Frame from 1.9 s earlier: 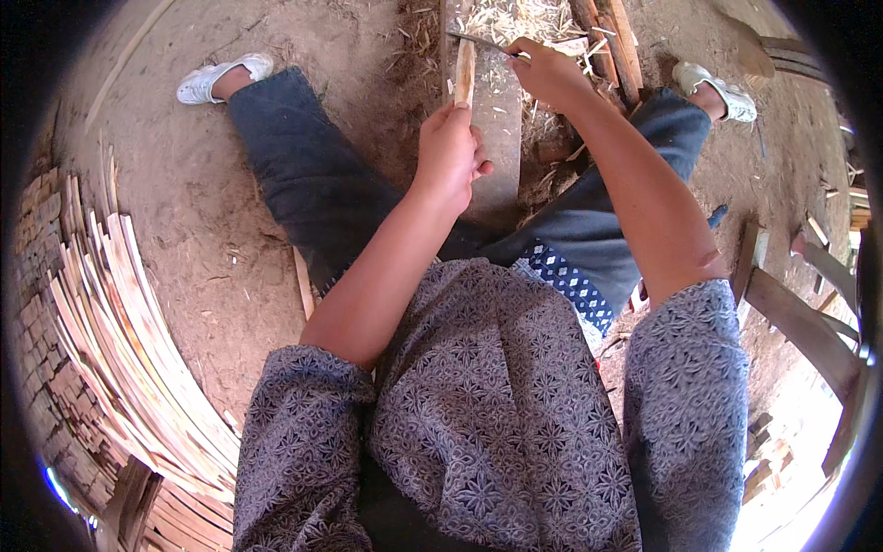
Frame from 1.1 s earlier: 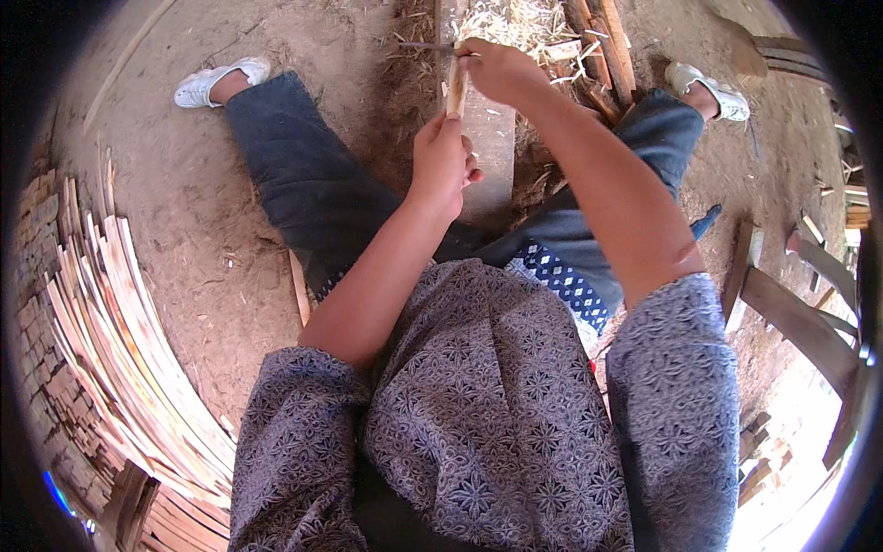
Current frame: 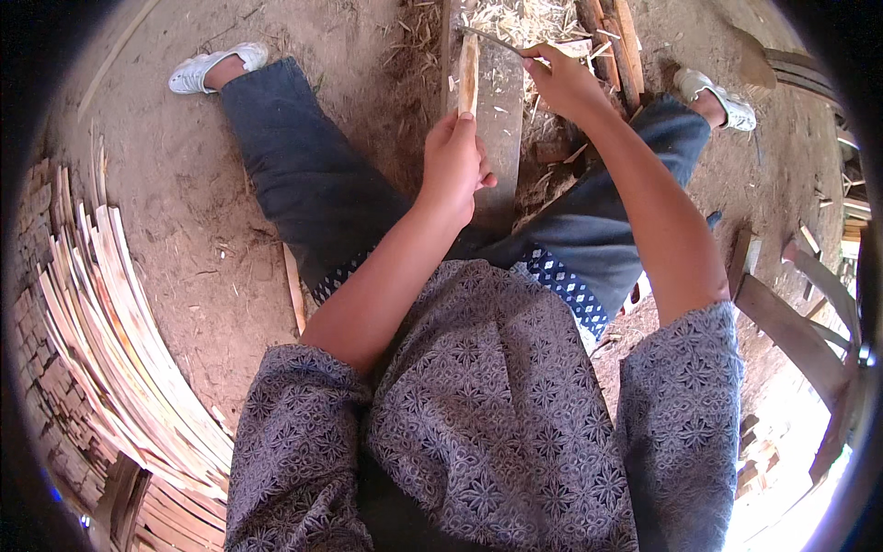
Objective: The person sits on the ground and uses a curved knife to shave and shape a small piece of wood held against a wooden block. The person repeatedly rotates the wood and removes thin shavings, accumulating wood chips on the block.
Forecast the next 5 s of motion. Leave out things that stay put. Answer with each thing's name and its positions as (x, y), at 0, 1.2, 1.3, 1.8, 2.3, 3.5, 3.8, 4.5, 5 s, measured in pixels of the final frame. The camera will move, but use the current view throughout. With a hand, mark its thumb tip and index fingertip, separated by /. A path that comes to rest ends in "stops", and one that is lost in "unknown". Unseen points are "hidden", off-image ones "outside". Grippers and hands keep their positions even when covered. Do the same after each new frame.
curved knife with wooden handle: (512, 48) (500, 44) (498, 42) (542, 61) (530, 42) (498, 77) (498, 58) (497, 57) (502, 80)
left hand: (470, 117)/(477, 126) (468, 112)/(476, 118) (468, 116)/(476, 121) (475, 142)/(482, 124) (476, 174)/(466, 113) (472, 94)/(460, 98) (474, 91)/(461, 95) (481, 98)/(463, 106) (487, 115)/(471, 113)
right hand: (527, 68)/(526, 60) (509, 58)/(512, 50) (509, 57)/(511, 50) (526, 76)/(514, 88) (498, 57)/(490, 79) (515, 93)/(517, 88) (510, 69)/(511, 68) (506, 71)/(509, 67) (512, 87)/(520, 83)

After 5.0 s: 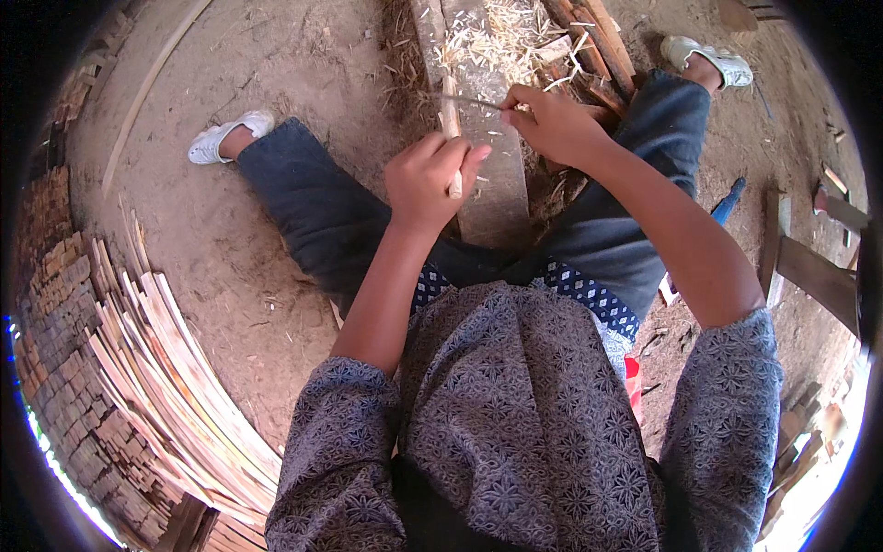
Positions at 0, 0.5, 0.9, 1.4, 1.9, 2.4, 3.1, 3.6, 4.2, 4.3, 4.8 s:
curved knife with wooden handle: (491, 106) (482, 107) (467, 102) (505, 119) (488, 84) (490, 110) (492, 103) (492, 83) (473, 81) (474, 81) (498, 106)
left hand: (480, 149)/(465, 149) (485, 144)/(467, 147) (489, 153)/(470, 157) (498, 148)/(474, 146) (483, 135)/(470, 142) (482, 127)/(471, 138) (471, 125)/(460, 148) (462, 118)/(457, 137) (486, 141)/(468, 146) (487, 144)/(468, 146) (490, 130)/(473, 140)
right hand: (502, 112)/(510, 105) (498, 116)/(506, 109) (483, 113)/(489, 103) (516, 122)/(520, 115) (495, 94)/(503, 93) (510, 115)/(512, 108) (504, 111)/(509, 103) (499, 92)/(504, 89) (479, 88)/(488, 84) (481, 88)/(489, 83) (514, 113)/(520, 104)

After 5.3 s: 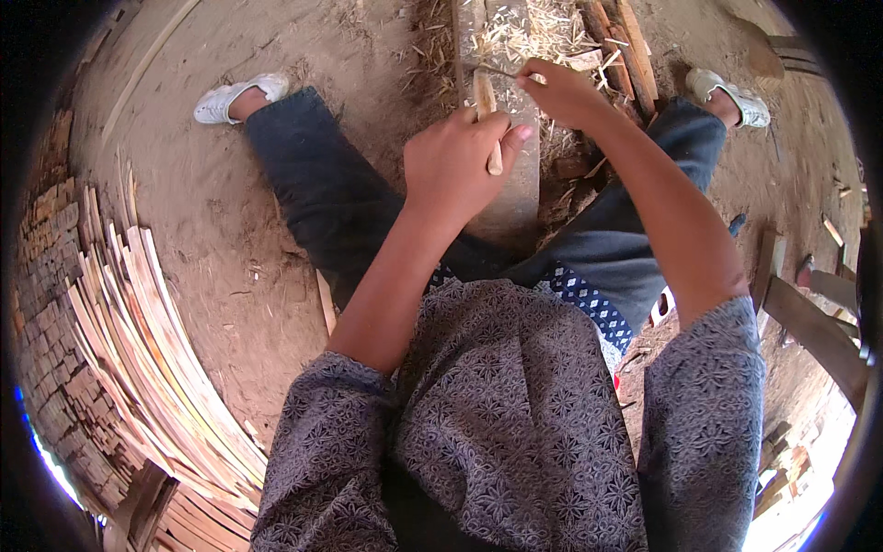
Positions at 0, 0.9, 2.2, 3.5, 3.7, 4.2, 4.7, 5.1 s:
curved knife with wooden handle: (506, 75) (530, 101) (498, 75) (507, 75) (503, 82) (509, 74) (519, 83) (522, 81)
left hand: (527, 133)/(500, 132) (517, 136)/(501, 137) (501, 131)/(492, 127) (499, 137)/(489, 133) (494, 151)/(482, 145) (498, 149)/(487, 142) (507, 152)/(497, 147) (497, 156)/(484, 151)
right hand: (517, 81)/(525, 79) (542, 108)/(548, 108) (508, 82)/(519, 79) (516, 79)/(526, 78) (514, 88)/(525, 88) (513, 80)/(525, 82) (530, 88)/(540, 86) (529, 86)/(539, 86)

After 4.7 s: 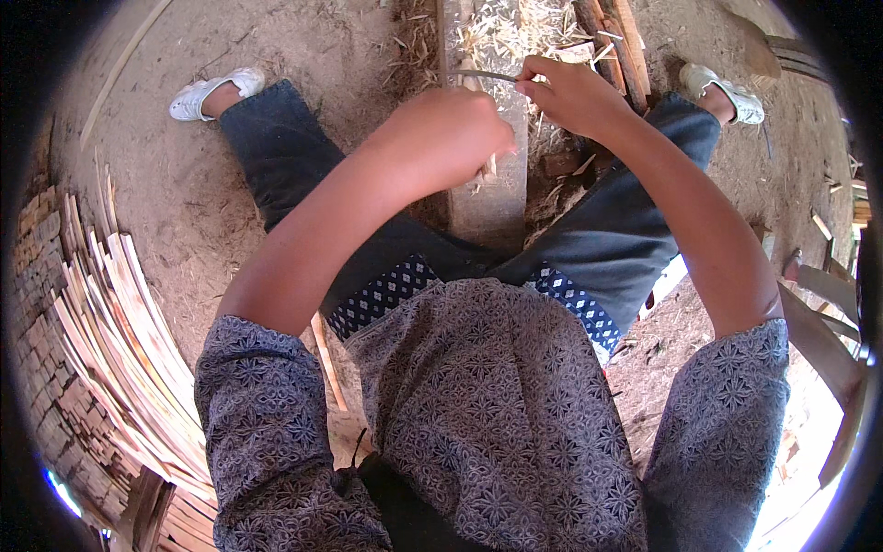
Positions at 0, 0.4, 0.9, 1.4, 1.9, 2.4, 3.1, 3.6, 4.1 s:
small pale wooden stick: (475, 94) (467, 95) (465, 92) (464, 86) (465, 92) (464, 92) (466, 91) (461, 118) (458, 104)
curved knife with wooden handle: (506, 77) (509, 75) (470, 74) (485, 70) (507, 87) (497, 76) (501, 76) (474, 64) (490, 73)
left hand: (494, 152)/(483, 147) (483, 157)/(469, 151) (479, 158)/(464, 150) (482, 154)/(463, 146) (480, 157)/(464, 149) (473, 158)/(459, 152) (474, 153)/(461, 149) (479, 166)/(457, 155) (468, 131)/(443, 133)
right hand: (518, 83)/(528, 80) (517, 80)/(527, 80) (486, 81)/(497, 74) (499, 77)/(509, 73) (518, 92)/(527, 90) (508, 81)/(519, 80) (504, 84)/(515, 83) (486, 74)/(492, 71) (500, 79)/(507, 76)

